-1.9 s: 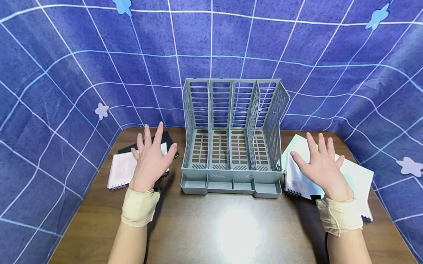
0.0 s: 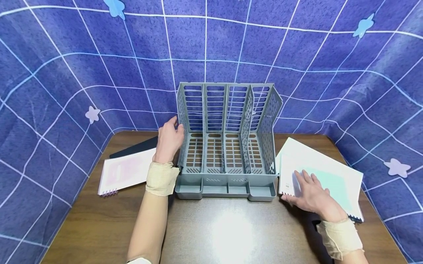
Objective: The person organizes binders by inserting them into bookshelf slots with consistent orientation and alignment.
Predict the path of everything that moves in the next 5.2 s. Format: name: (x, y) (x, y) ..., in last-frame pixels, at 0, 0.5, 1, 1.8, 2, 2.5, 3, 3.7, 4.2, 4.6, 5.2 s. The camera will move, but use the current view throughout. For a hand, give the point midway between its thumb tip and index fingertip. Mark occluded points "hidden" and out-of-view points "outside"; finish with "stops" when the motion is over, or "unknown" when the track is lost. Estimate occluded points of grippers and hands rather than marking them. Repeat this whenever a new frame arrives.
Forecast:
translucent blue ring binder notebook: (324, 180) (324, 180) (331, 180) (330, 179) (330, 179) (332, 176) (330, 167) (320, 147) (326, 146) (323, 144) (328, 132)
left hand: (175, 120) (178, 125) stops
right hand: (284, 184) (288, 190) (294, 191) (299, 190) (300, 188) (304, 183) (312, 175) (323, 161) (330, 154) (329, 153) (334, 149)

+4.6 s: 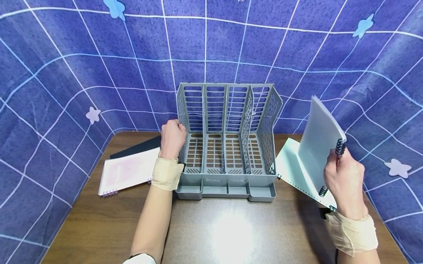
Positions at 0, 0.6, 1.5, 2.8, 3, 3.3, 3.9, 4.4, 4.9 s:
translucent blue ring binder notebook: (320, 144) (324, 133) (325, 120) (292, 119) (290, 119) (286, 119) (281, 122) (276, 126) (273, 130)
right hand: (329, 153) (333, 149) (328, 143) (294, 132) (292, 134) (290, 133) (285, 133) (281, 135) (276, 136)

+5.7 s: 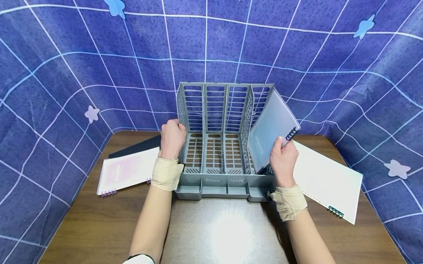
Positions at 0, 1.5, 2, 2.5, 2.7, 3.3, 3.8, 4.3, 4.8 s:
right hand: (274, 138) (276, 138) (277, 136) (280, 135) (281, 135) (292, 127) (309, 129) (318, 138) (304, 154)

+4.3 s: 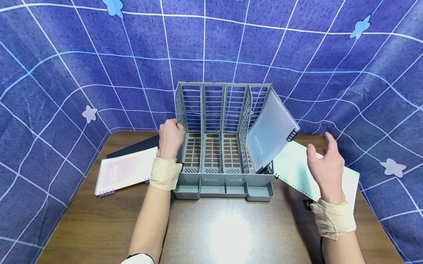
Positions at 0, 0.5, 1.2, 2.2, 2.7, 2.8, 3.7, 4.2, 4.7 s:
green ring binder notebook: (304, 171) (304, 171) (304, 171) (304, 171) (304, 171) (304, 171) (329, 177) stops
right hand: (315, 138) (301, 154) (289, 170) (287, 174) (285, 175) (286, 175) (284, 180) (287, 178) (288, 176)

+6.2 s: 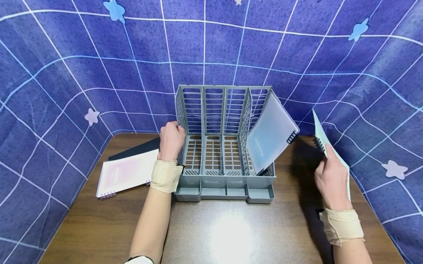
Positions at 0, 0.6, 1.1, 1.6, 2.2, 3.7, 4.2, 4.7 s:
green ring binder notebook: (325, 139) (331, 134) (330, 138) (334, 136) (345, 134) hidden hidden (373, 107)
right hand: (321, 152) (335, 147) (340, 153) (345, 153) (353, 153) unknown

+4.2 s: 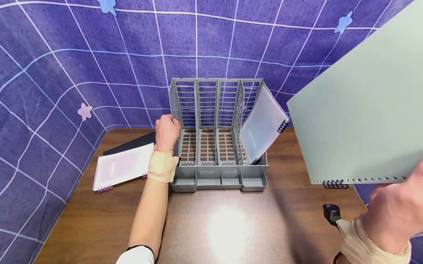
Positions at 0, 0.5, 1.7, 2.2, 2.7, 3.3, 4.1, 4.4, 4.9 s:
green ring binder notebook: hidden (354, 95) (298, 91) (287, 96) (280, 99) (273, 105) (266, 111) (264, 114) (261, 116)

